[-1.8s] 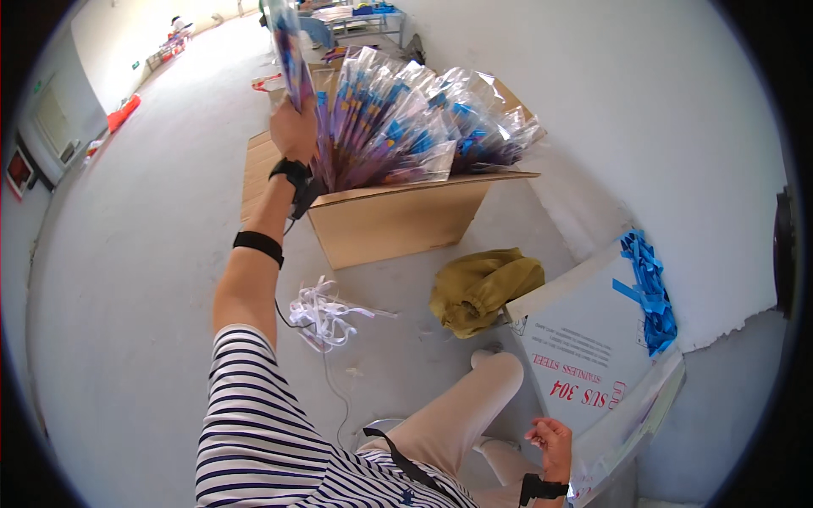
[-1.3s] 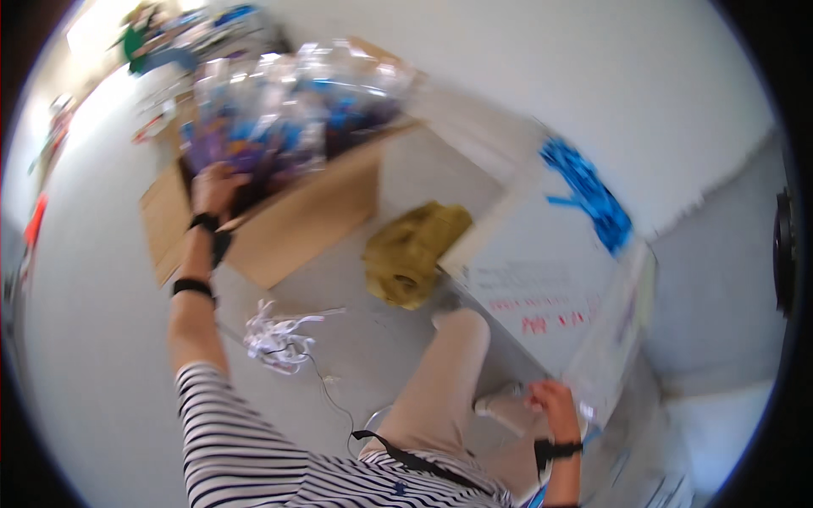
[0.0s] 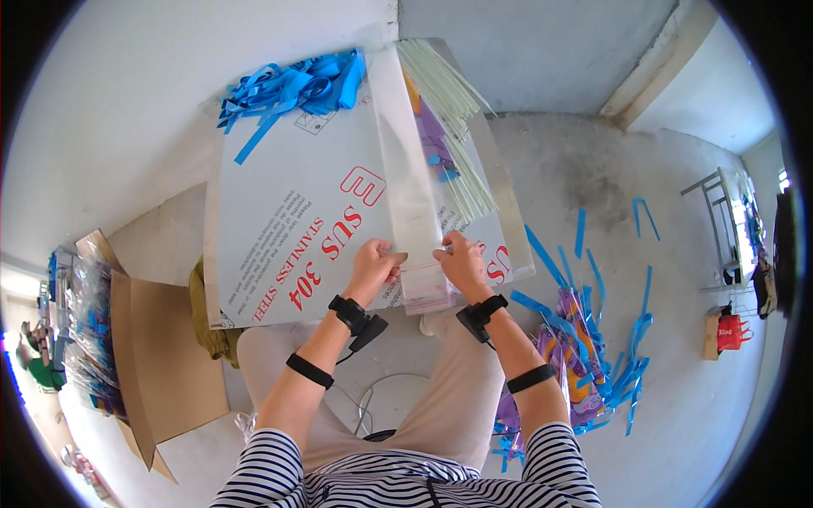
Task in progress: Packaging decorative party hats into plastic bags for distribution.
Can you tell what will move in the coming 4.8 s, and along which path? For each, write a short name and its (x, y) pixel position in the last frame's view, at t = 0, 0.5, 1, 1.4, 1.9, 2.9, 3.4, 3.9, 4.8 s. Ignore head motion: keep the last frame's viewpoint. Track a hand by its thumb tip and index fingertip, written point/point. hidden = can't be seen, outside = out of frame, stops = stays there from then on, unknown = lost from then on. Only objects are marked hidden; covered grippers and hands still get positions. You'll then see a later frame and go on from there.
purple triangular party decoration with blue ribbons: hidden hidden (563, 375) (563, 375) (568, 374) (568, 382) (580, 384) (683, 380) (475, 305)
thin white rod: hidden (463, 161) (530, 380) (555, 368) (555, 364) (556, 370) (567, 360) (581, 342) hidden
left hand: (403, 256)/(391, 247) (407, 261)/(397, 248) (408, 245)/(407, 238) (372, 261)/(365, 252) (338, 286)/(335, 280) (337, 294)/(334, 290) (336, 294)/(334, 290) (363, 303)/(365, 291) (207, 266)/(207, 249)
right hand: (440, 252)/(450, 244) (466, 207)/(471, 203) (524, 344)/(527, 349) (541, 375)/(551, 363) (548, 340)/(548, 337) (553, 367)/(564, 355) (571, 367)/(568, 366) (734, 370)/(732, 370) unknown

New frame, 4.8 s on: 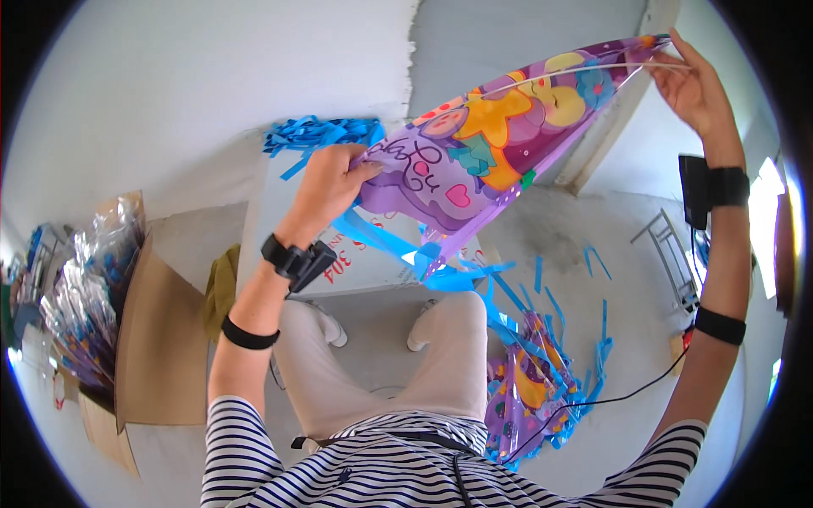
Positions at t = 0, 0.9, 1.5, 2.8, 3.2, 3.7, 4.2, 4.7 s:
purple triangular party decoration with blue ribbons: (489, 137) (423, 128) (433, 93) (281, 92) (216, 119) (266, 129) (320, 214) (325, 222)
thin white rod: (533, 79) (417, 73) (394, 26) hidden hidden hidden (336, 249) (336, 264)
left hand: (371, 161)/(364, 160) (291, 196)/(296, 177) (342, 279)/(362, 251) (139, 217)/(127, 199) (280, 196)/(273, 186) (239, 207)/(238, 206) (212, 284)/(210, 286) (411, 267)/(411, 260)
right hand: (674, 37)/(657, 47) (481, 42)/(489, 50) outside (312, 23)/(313, 28) (276, 36)/(276, 44) (308, 99)/(300, 85) (345, 254)/(345, 236) (464, 253)/(479, 246)

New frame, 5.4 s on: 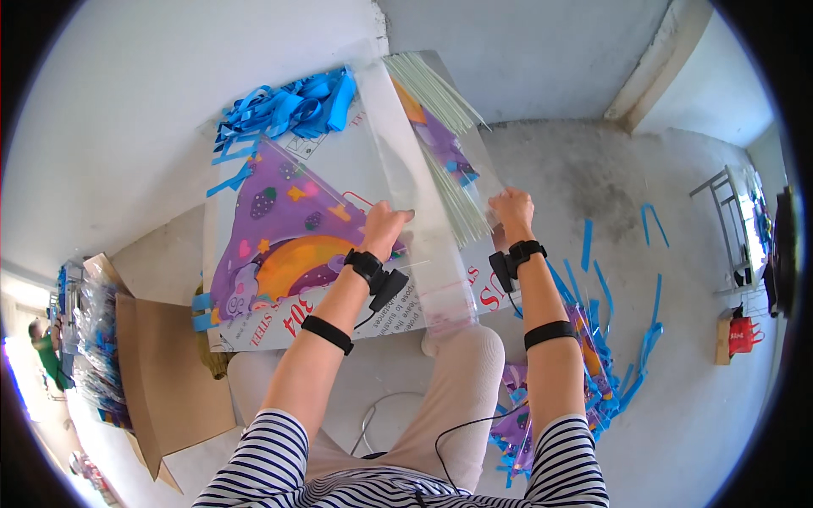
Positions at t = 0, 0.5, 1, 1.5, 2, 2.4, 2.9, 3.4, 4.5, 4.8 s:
stack of long clear plastic bags: (414, 190) (429, 190) (430, 180) (429, 173) stops
thin white rod: (309, 290) (309, 290) (309, 290) (309, 290) (309, 290) (292, 300) (287, 296) (287, 296) (267, 305) (271, 318)
left hand: (408, 215)/(395, 220) (429, 211)/(422, 214) (443, 214)/(429, 202) (321, 270)/(317, 249) (274, 348)/(266, 325) (229, 323)/(216, 310) (239, 297)/(234, 299) (244, 279)/(232, 274) (268, 312)/(268, 300) (265, 318)/(265, 312)
right hand: (491, 202)/(496, 202) (495, 193)/(501, 195) (495, 198)/(497, 191) (499, 200)/(508, 189) (437, 267)/(441, 257) (431, 270)/(431, 262) (390, 250)/(396, 223) (368, 233)/(376, 222) (380, 241)/(387, 229) (410, 263)/(414, 252)

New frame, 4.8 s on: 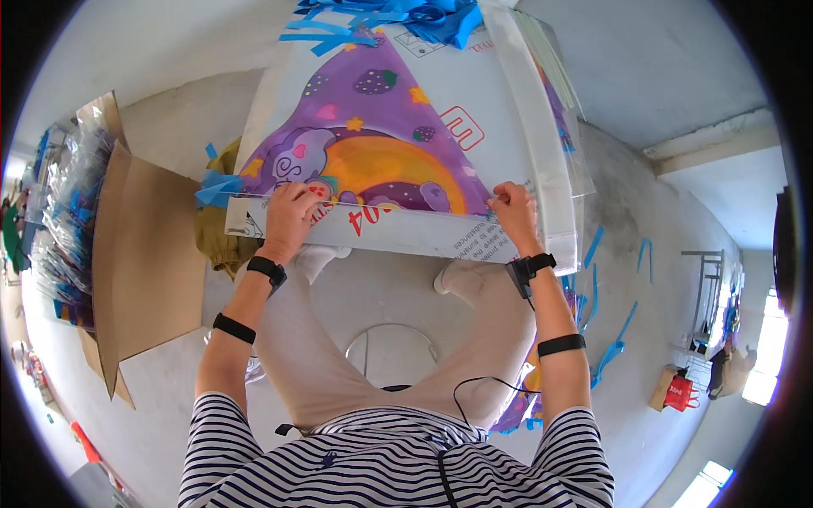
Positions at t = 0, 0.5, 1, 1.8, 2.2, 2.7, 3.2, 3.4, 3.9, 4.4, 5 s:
purple triangular party decoration with blue ribbons: (365, 135) (368, 140) (368, 133) (370, 131) (372, 128) (374, 129) (369, 145) (367, 145) (371, 150) (371, 150) (377, 150)
thin white rod: (360, 206) (365, 218) (384, 206) (404, 204) (404, 210) stops
left hand: (314, 206)/(319, 199) (325, 204)/(323, 194) (390, 195)/(385, 158) (396, 192)/(388, 152) (399, 192)/(389, 151) (402, 193)/(393, 148) (394, 216)/(385, 167) (395, 216)/(384, 166) (398, 224)/(389, 172) stops
right hand: (490, 199)/(496, 190) (486, 221)/(490, 217) (482, 226)/(485, 220) (488, 231)/(489, 223) (475, 200)/(471, 183) (467, 195)/(477, 188) (456, 195)/(472, 194) (455, 193)/(469, 193) (450, 192)/(466, 189) (452, 201)/(465, 200) (455, 194)/(464, 198)

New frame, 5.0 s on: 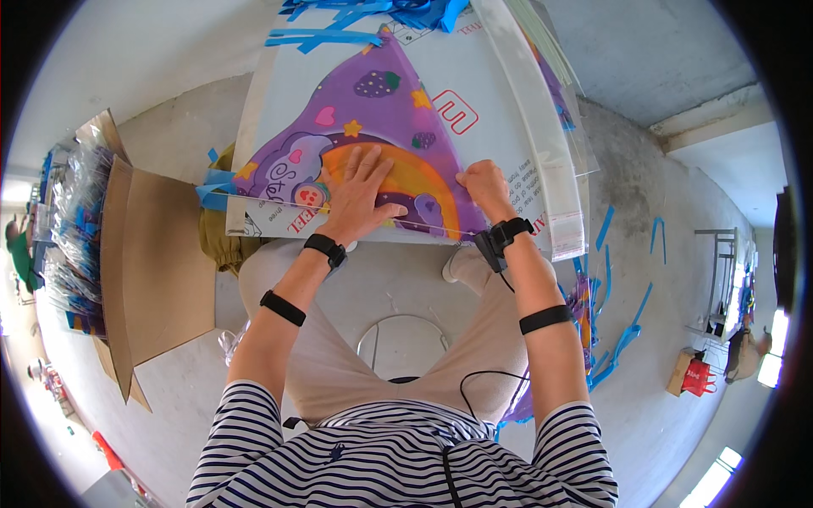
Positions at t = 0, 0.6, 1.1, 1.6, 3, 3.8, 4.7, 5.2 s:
left hand: (399, 213)/(385, 162) (404, 212)/(390, 159) (365, 225)/(361, 182) (370, 224)/(368, 184) (373, 225)/(363, 177) unknown
right hand: (451, 179)/(461, 183) (450, 188)/(463, 190) (460, 183)/(470, 185) (464, 178)/(476, 178) (466, 176)/(478, 178) (466, 179)/(478, 179) (477, 183)/(488, 178) (463, 206)/(462, 194)

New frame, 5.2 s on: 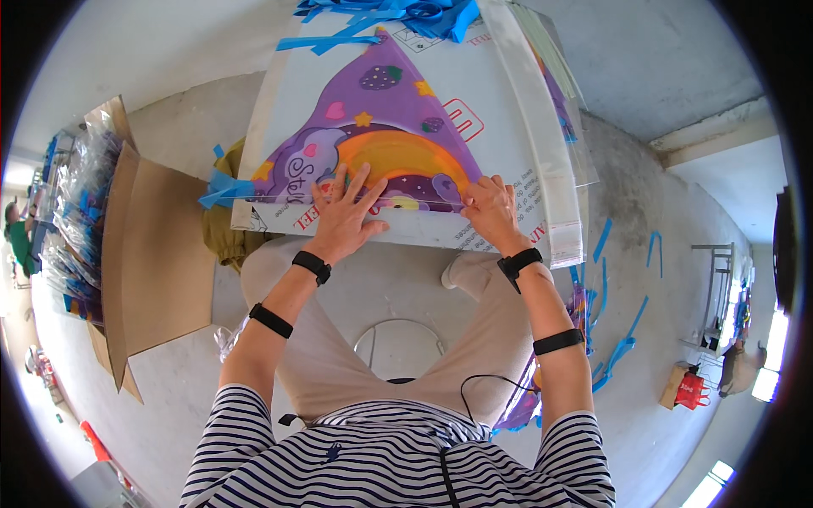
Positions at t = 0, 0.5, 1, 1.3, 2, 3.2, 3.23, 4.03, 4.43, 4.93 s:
purple triangular party decoration with blue ribbons: (375, 131) (374, 139) (372, 140) (374, 140) (379, 139) (379, 140) (384, 141) (381, 139) (376, 139) (390, 139)
thin white rod: (362, 204) (363, 210) (362, 212) (365, 213) (369, 212) (374, 209) (380, 210) (386, 206) stops
left hand: (384, 228)/(384, 184) (372, 217)/(374, 204) (366, 217)/(378, 205) (367, 219)/(380, 206) (372, 217)/(385, 204) (388, 222)/(398, 200) (391, 223)/(400, 200) (231, 197)/(236, 199) (222, 170)/(221, 165) (233, 171)/(219, 169)
right hand: (467, 212)/(467, 200) (471, 220)/(463, 212) (475, 193)/(485, 187) (471, 188)/(481, 188) (483, 183)/(492, 185) (409, 215)/(418, 179) (394, 228)/(401, 185) (409, 230)/(405, 193) (410, 232)/(404, 195) (360, 228)/(352, 183)

